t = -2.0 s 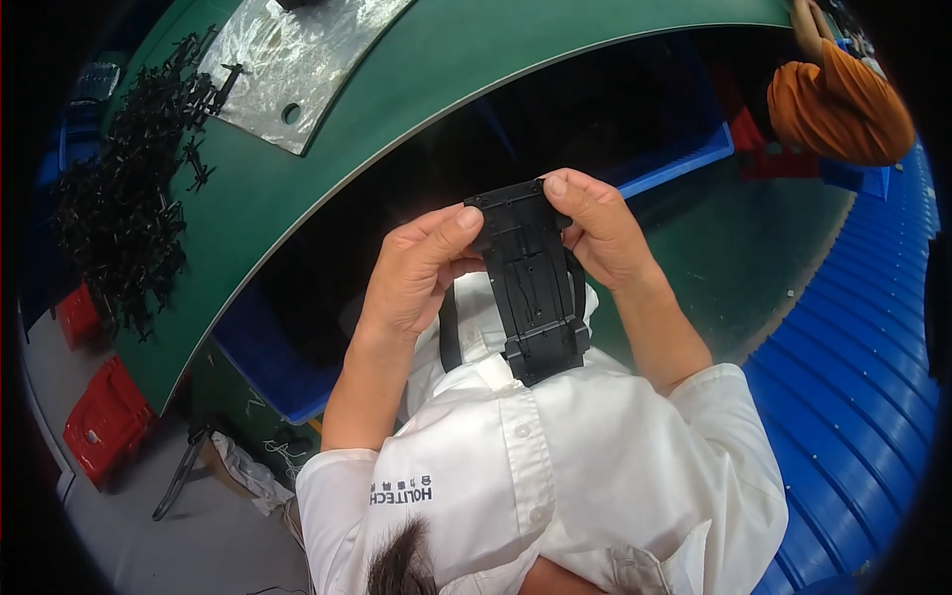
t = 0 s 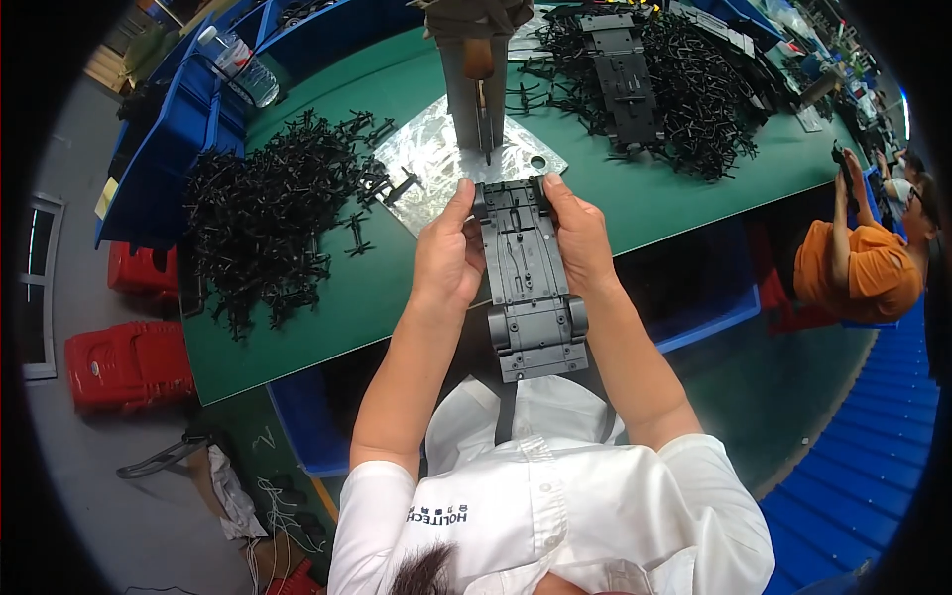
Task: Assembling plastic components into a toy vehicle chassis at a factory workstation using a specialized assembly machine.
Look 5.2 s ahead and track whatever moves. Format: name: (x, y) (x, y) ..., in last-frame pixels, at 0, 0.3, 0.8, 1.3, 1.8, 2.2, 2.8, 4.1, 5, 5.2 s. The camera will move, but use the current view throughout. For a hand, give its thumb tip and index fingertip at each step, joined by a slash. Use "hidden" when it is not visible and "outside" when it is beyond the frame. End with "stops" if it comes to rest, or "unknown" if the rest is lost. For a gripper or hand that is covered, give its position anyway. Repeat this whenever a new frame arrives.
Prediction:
black plastic toy car chassis: (528, 271) (529, 258) (529, 248) (528, 246) (528, 245) (528, 244) (528, 245) (529, 228) (518, 214) (521, 240)
left hand: (464, 182)/(487, 187) (467, 172)/(484, 178) (465, 164)/(484, 173) (462, 161)/(484, 168) (462, 158)/(483, 166) (466, 157)/(483, 166) (465, 160)/(483, 168) (465, 148)/(482, 160) (468, 153)/(485, 165) (466, 159)/(483, 166)
right hand: (554, 176)/(525, 188) (552, 163)/(527, 179) (552, 151)/(527, 172) (553, 150)/(528, 170) (551, 147)/(528, 163) (554, 145)/(530, 165) (552, 146)/(529, 166) (550, 145)/(534, 172) (550, 144)/(538, 170) (548, 158)/(536, 182)

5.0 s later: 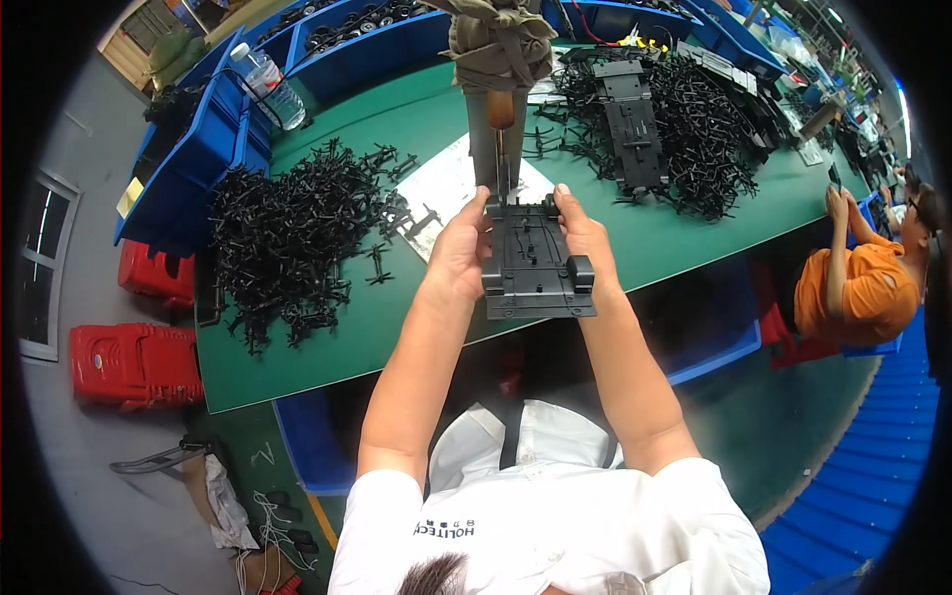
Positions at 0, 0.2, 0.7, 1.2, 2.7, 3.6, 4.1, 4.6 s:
black plastic toy car chassis: (531, 253) (533, 277) (520, 306) (513, 298) (510, 286) (510, 275) (510, 266) (508, 251)
left hand: (486, 193)/(501, 205) (485, 199)/(500, 206) (465, 224)/(486, 237) (453, 210)/(475, 220) (447, 200)/(472, 212) (445, 193)/(466, 206) (445, 188)/(463, 202) (450, 181)/(459, 194)
right hand: (563, 188)/(551, 212) (561, 201)/(549, 223) (551, 220)/(519, 229) (538, 207)/(512, 217) (533, 197)/(510, 205) (530, 188)/(507, 215) (532, 185)/(508, 208) (530, 185)/(509, 203)

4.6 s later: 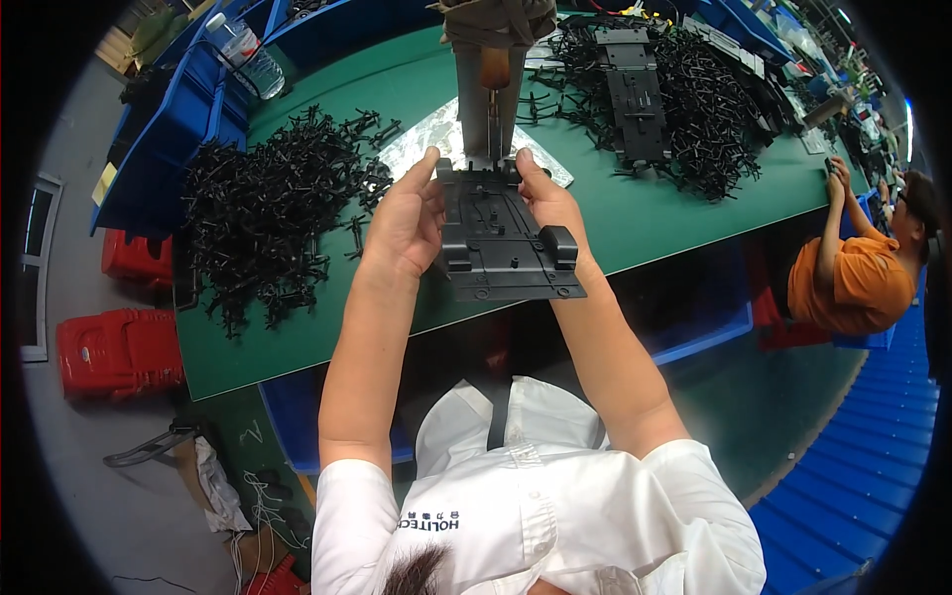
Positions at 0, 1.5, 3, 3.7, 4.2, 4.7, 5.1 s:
black plastic toy car chassis: (497, 223) (524, 339) (566, 295) (556, 261) (562, 231) (541, 187) (536, 171)
left hand: (434, 148)/(445, 162) (453, 276)/(472, 269) (461, 319)/(494, 311) (505, 292)/(523, 302) (495, 236)/(515, 252) (472, 185)/(487, 199) (467, 167)/(481, 179)
right hand: (522, 153)/(499, 171) (553, 240)/(520, 252) (606, 272)/(581, 270) (585, 317)/(569, 290) (579, 283)/(571, 260) (558, 223)/(549, 213) (552, 195)/(542, 193)

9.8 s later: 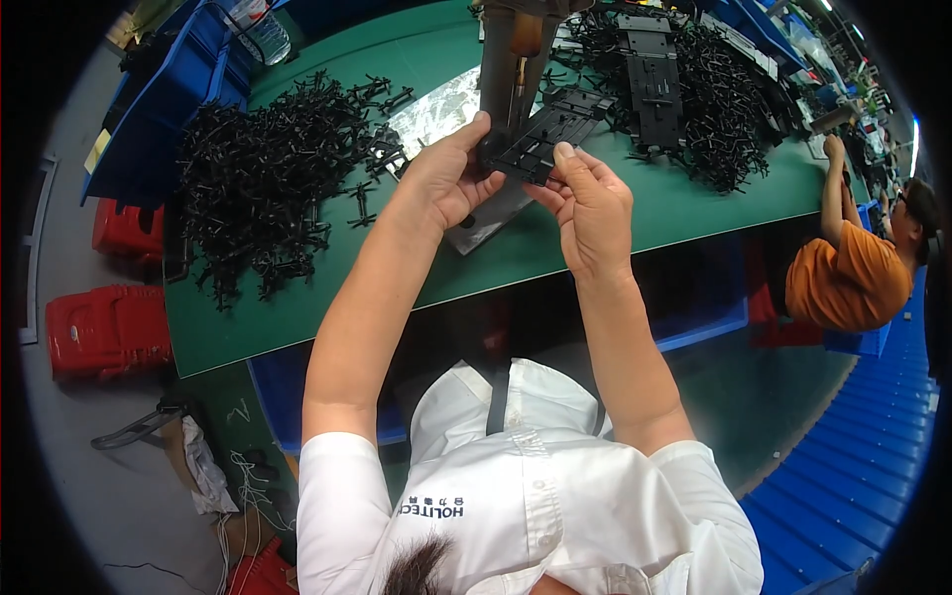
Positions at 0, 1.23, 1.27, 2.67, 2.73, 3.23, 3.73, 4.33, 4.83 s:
black plastic toy car chassis: (549, 132) (555, 182) (557, 187) (471, 184) (467, 180) (461, 150) (464, 142) stops
left hand: (482, 114)/(495, 133) (506, 172)/(515, 191) (508, 179)/(518, 198) (494, 220)/(514, 218) (492, 214)/(509, 215) (479, 168)/(494, 177) (479, 160)/(494, 167) (482, 153)/(497, 163) (481, 155)/(495, 159)
right hand: (566, 147)/(556, 148) (581, 221)/(566, 206) (583, 228)/(567, 211) (560, 178)/(551, 197) (557, 172)/(551, 192) (544, 146)/(543, 161) (546, 141)/(541, 152) (549, 137)/(540, 149) (547, 133)/(543, 145)

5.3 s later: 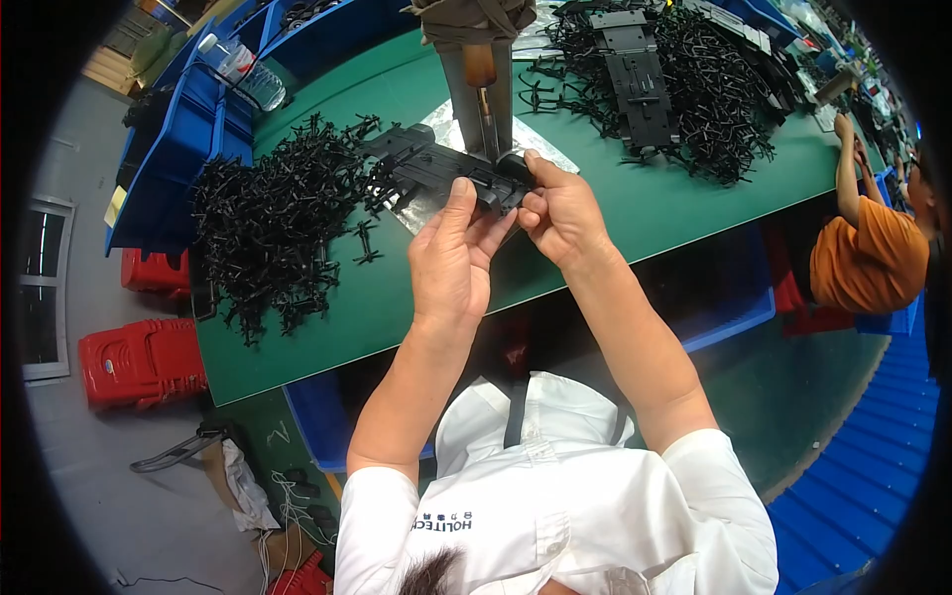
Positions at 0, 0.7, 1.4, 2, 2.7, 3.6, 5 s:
black plastic toy car chassis: (446, 168) (445, 166) (447, 165) (456, 196) (454, 264) (464, 262) (503, 291)
left hand: (462, 185)/(478, 186) (462, 177)/(477, 180) (455, 167)/(468, 171) (468, 223)/(483, 222) (472, 322)/(488, 316) (483, 324)/(494, 319) (503, 362)/(511, 349)
right hand: (532, 151)/(524, 162) (531, 148)/(525, 162) (527, 147)/(521, 157) (537, 184)/(535, 201) (555, 269)/(563, 294) (563, 271)/(573, 296) (577, 267)/(551, 268)

